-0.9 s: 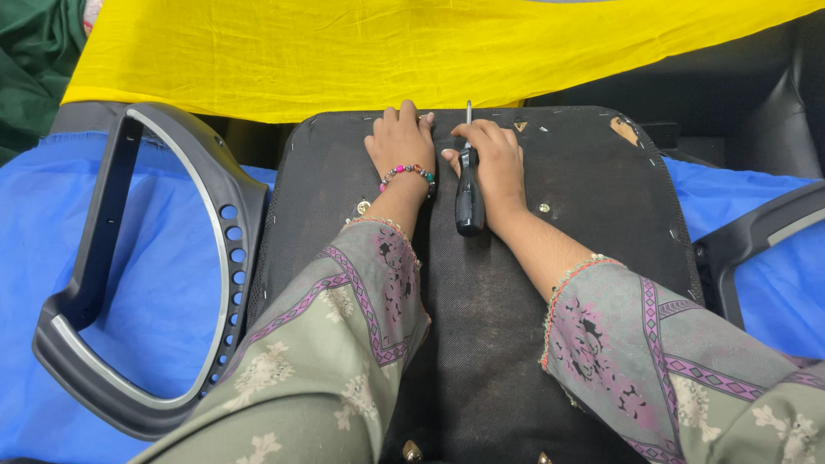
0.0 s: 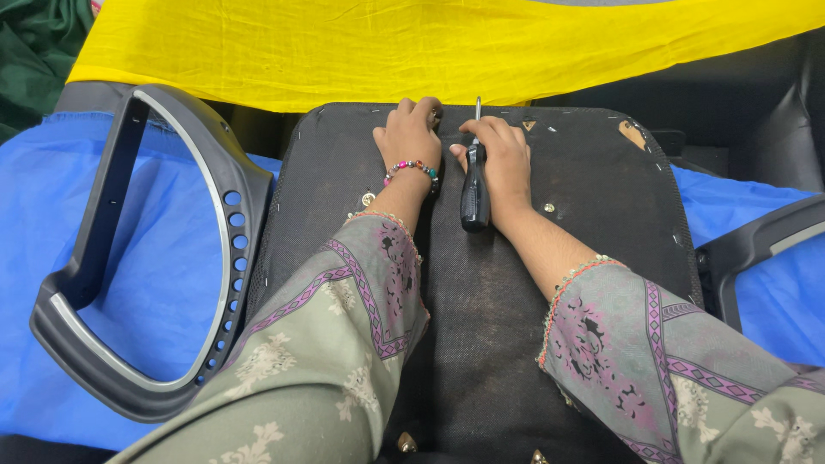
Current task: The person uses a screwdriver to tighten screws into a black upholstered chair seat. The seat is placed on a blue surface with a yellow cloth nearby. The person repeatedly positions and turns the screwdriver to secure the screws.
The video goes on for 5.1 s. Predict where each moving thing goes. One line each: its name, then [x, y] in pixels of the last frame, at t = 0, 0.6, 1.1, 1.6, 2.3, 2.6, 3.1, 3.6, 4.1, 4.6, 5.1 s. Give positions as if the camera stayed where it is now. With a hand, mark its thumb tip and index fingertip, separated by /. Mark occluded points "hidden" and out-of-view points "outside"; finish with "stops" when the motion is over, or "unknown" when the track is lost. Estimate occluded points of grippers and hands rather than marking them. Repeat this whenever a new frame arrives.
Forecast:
left hand: [429, 121]/[436, 111] [427, 120]/[437, 109] [441, 117]/[430, 113] [440, 115]/[424, 120] [446, 117]/[427, 106] [439, 115]/[427, 116] [440, 110]/[422, 105] [437, 117]/[427, 113] [444, 112]/[419, 112] [439, 116]/[429, 108] [433, 116]/[426, 111]

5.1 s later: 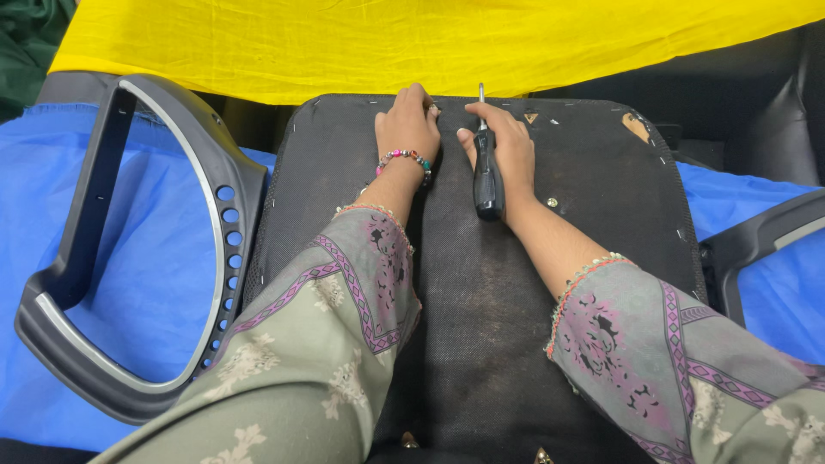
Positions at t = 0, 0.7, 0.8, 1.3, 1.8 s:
black-handled screwdriver: [486, 161] [482, 117] [484, 113] [495, 91] [450, 74]
left hand: [433, 111]/[426, 106] [439, 112]/[434, 108] [438, 111]/[432, 108] [438, 114]/[435, 109] [437, 108]/[436, 89]
right hand: [458, 131]/[470, 108] [442, 104]/[437, 94] [439, 101]/[438, 104] [443, 92]/[450, 104] [430, 95]/[437, 92]

